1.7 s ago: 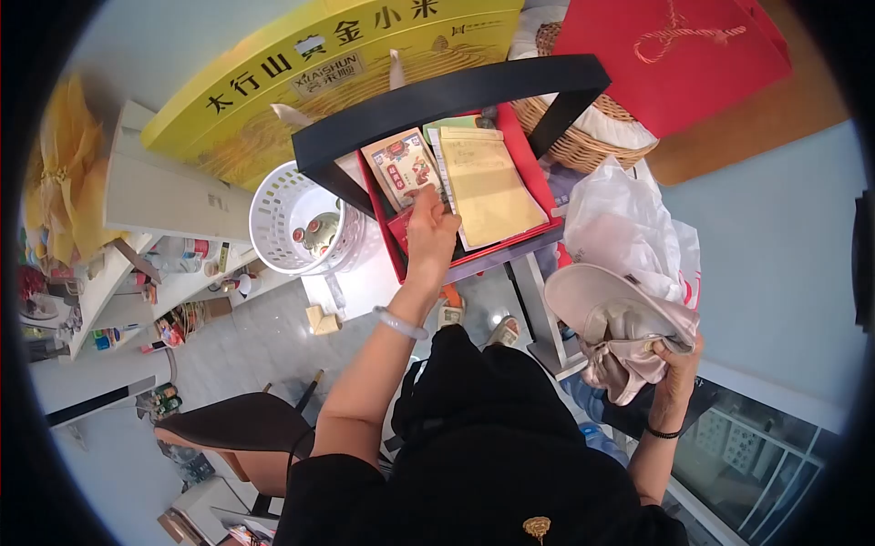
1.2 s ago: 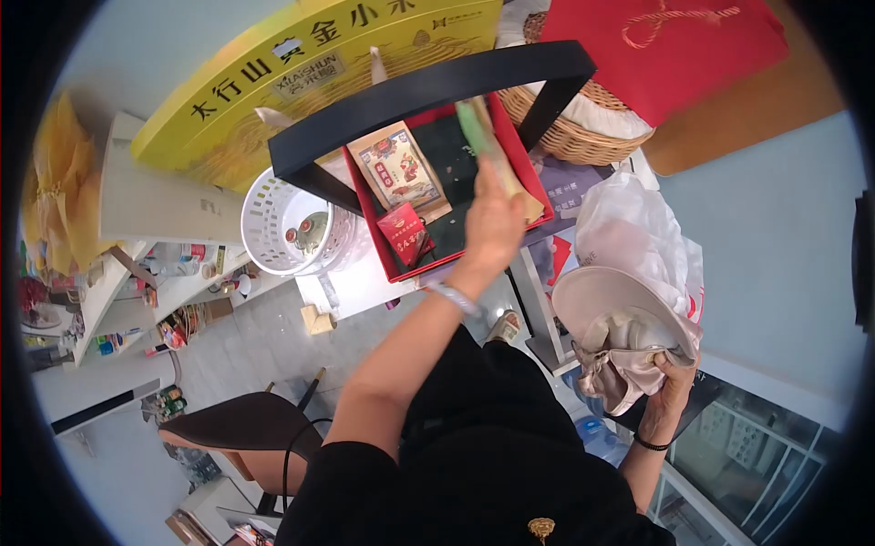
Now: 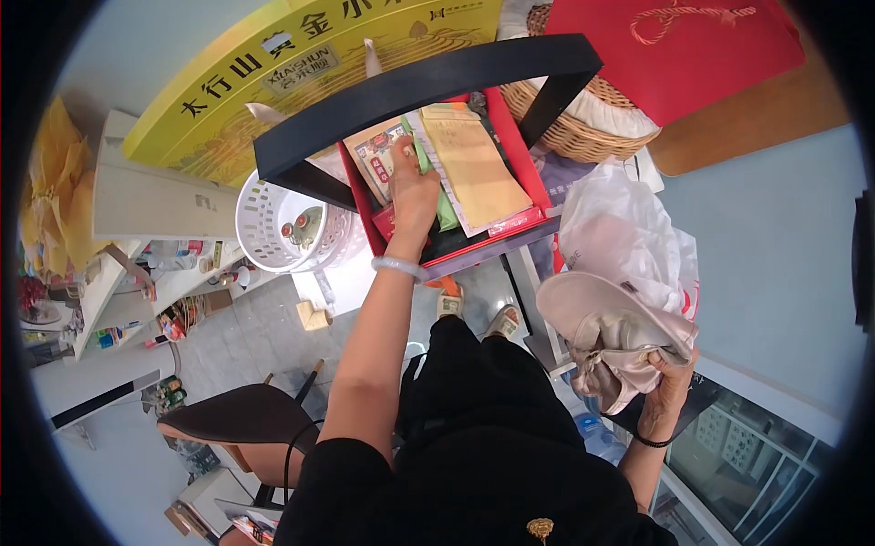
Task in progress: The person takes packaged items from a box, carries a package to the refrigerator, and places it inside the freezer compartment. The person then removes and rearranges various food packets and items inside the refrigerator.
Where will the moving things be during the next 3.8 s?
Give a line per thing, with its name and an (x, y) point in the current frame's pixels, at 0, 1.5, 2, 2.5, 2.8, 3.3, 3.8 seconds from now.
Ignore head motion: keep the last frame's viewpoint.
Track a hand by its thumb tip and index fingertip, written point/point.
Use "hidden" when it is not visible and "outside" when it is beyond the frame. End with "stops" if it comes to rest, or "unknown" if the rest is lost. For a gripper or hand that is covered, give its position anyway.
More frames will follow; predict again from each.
green pouch with cheese moon print: (429, 175) (321, 308) (418, 273) (589, 220) (608, 213) (630, 218) (749, 320)
beige sun visor cap: (612, 334) (464, 190) (451, 195) (439, 200) stops
white plastic bag with red print: (623, 235) (509, 115) (476, 134) stops
stack of tan envelopes and papers: (476, 167) (425, 134) stops
left hand: (435, 163)/(425, 151) (292, 323)/(298, 301) (367, 288)/(378, 252) (550, 269)/(556, 238) (572, 256)/(577, 228) (590, 286)/(596, 256) (668, 384)/(706, 362)
right hand: (650, 354)/(666, 326) (511, 218)/(507, 189) (480, 304)/(473, 246) (617, 246)/(614, 213) (626, 259)/(626, 231) (646, 271)/(650, 244) (728, 341)/(729, 319)

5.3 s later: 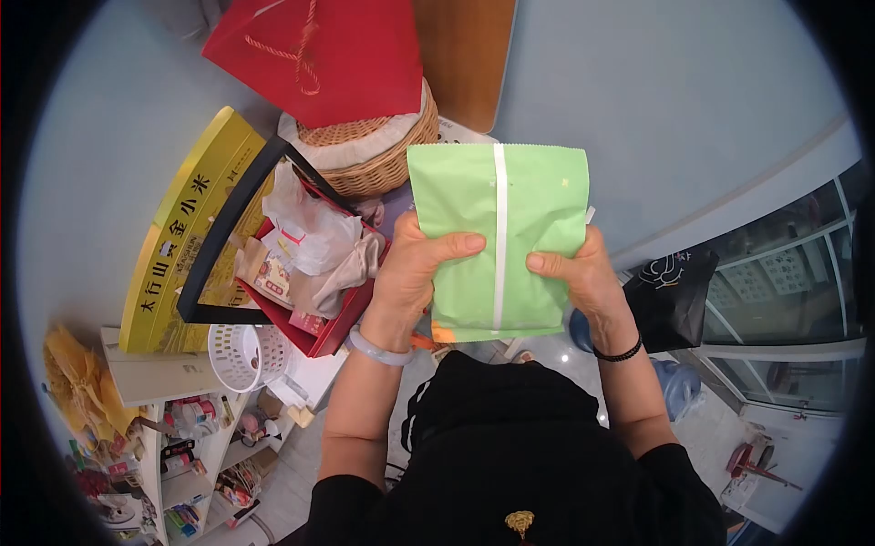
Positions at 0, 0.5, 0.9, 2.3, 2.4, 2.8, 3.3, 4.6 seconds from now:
green pouch with cheese moon print: (499, 240) (490, 261) (471, 261) (360, 384) (357, 377) (302, 378) (371, 360) (373, 275)
left hand: (483, 237)/(485, 203) (481, 262)/(478, 231) (435, 263)/(418, 217) (330, 457)/(328, 458) (353, 456)/(344, 448) (377, 410)/(336, 365) (346, 375)/(358, 357) (271, 277)/(260, 283)
right hand: (528, 259)/(522, 228) (509, 275)/(510, 236) (490, 288)/(490, 252) (395, 386)/(376, 358) (389, 378)/(376, 355) (367, 407)/(335, 391) (399, 350)/(384, 313) (383, 264)/(389, 246)

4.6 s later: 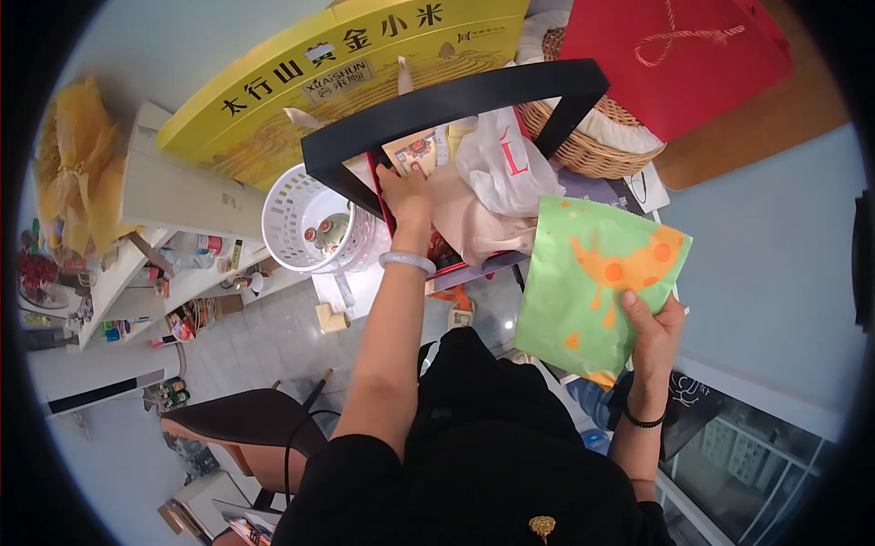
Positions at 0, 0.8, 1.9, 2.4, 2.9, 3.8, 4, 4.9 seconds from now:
green pouch with cheese moon print: (599, 287) (601, 279) (455, 293) (418, 209) (422, 177) stops
kraft paper tea pouch: (413, 153) (435, 160) (433, 204) (464, 244) (414, 201) (567, 265) (568, 270) (544, 294)
beige sun visor cap: (476, 222) (493, 217) (437, 171) (469, 185) (501, 200) (452, 211) stops
stack of tan envelopes and papers: (451, 139) (445, 141) (364, 167) hidden hidden hidden hidden hidden
left hand: (410, 167)/(387, 162) (447, 202)/(443, 205) (475, 267)/(477, 244) (460, 262)/(456, 253) (374, 190)/(382, 191) (556, 322)/(542, 262) (540, 324)/(516, 258) (437, 371)/(402, 322)
right hand: (628, 293)/(629, 272) (629, 285)/(631, 264) (471, 300)/(447, 275) (429, 202)/(414, 179) (513, 217)/(516, 178) (603, 310)/(589, 254) (602, 318)/(591, 257) (587, 315)/(555, 278)

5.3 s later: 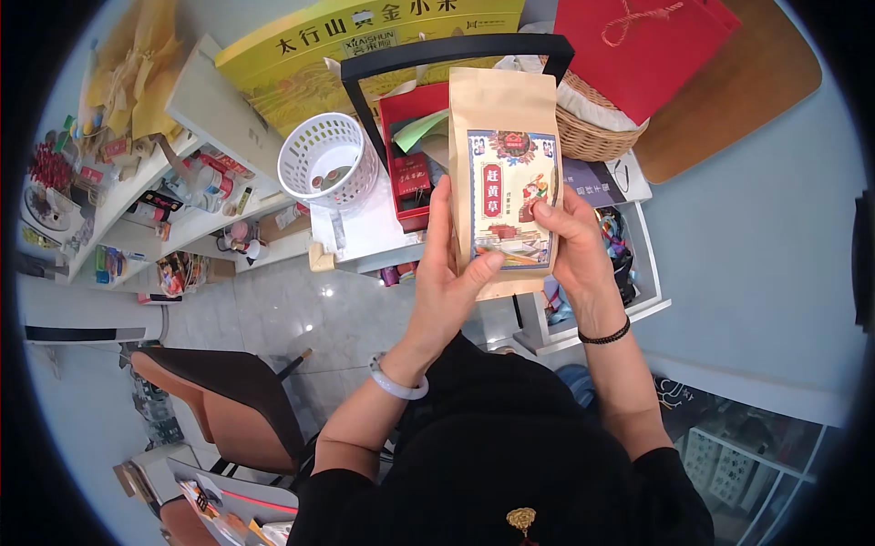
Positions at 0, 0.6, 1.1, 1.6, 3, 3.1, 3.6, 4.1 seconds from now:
kraft paper tea pouch: (503, 183) (498, 167) (498, 150) (510, 147) (521, 141) (524, 139) (529, 132) (537, 134)
left hand: (505, 252)/(449, 181) (482, 212)/(455, 162) (482, 187)/(454, 142) (492, 186)/(465, 139) (475, 159)/(472, 126) (477, 161)/(472, 127) (484, 164)/(472, 123) (494, 167)/(477, 124)
right hand: (537, 206)/(526, 176) (524, 188)/(516, 163) (519, 210)/(521, 163) (528, 216)/(531, 165) (550, 201)/(544, 150) (553, 205)/(547, 150) (558, 207)/(549, 151) (567, 209)/(558, 150)

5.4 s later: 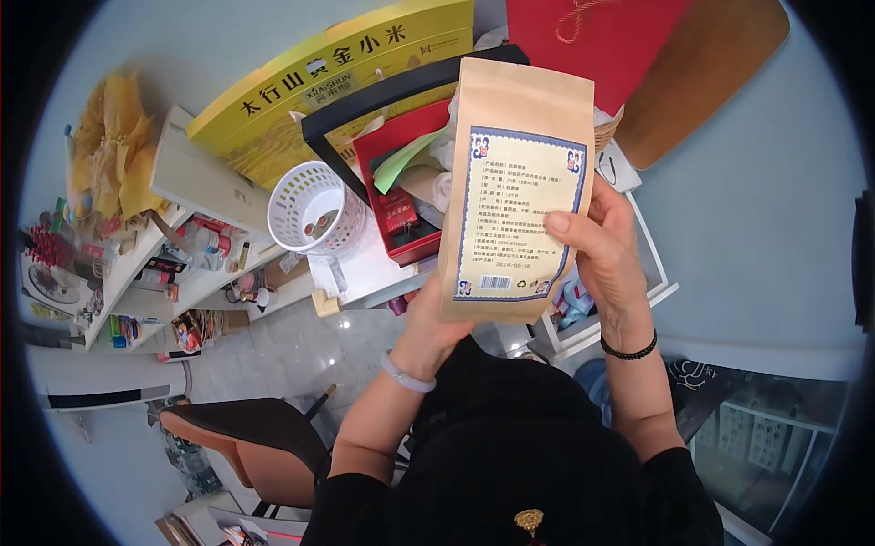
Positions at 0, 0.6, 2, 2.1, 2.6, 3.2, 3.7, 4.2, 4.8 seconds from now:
kraft paper tea pouch: (520, 191) (522, 195) (516, 195) (516, 194) (516, 190) (527, 179) (536, 170) (559, 167) (568, 166)
left hand: (445, 237)/(490, 225) (477, 259)/(467, 201) (468, 253)/(469, 198) (468, 251)/(469, 196) (458, 237)/(467, 195) unknown

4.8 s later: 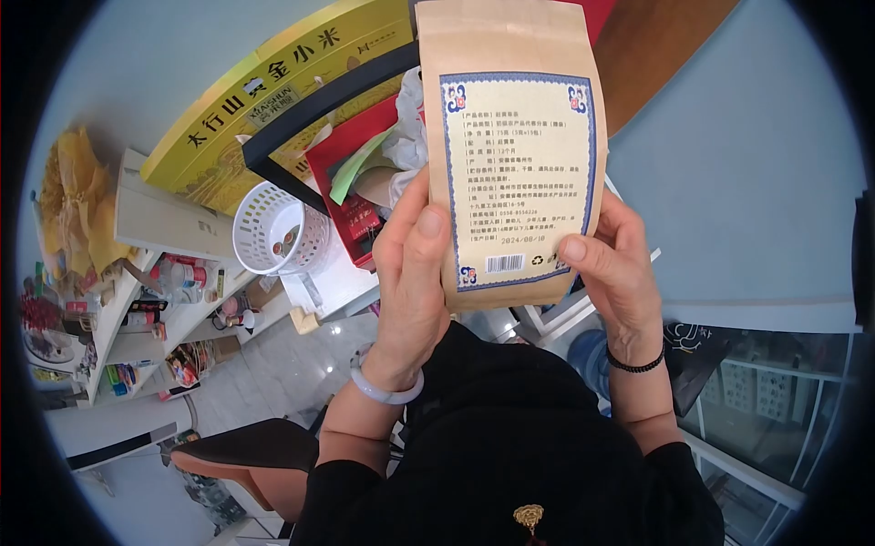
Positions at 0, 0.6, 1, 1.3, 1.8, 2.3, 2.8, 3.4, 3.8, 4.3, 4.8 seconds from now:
kraft paper tea pouch: (513, 156) (499, 150) (490, 145) (484, 142) (485, 137) (484, 137) (486, 140) (491, 136) (505, 130) (545, 124) (574, 123)
right hand: (562, 241)/(547, 176) (551, 233)/(534, 170) (544, 225)/(523, 167) (541, 220)/(520, 162) stops

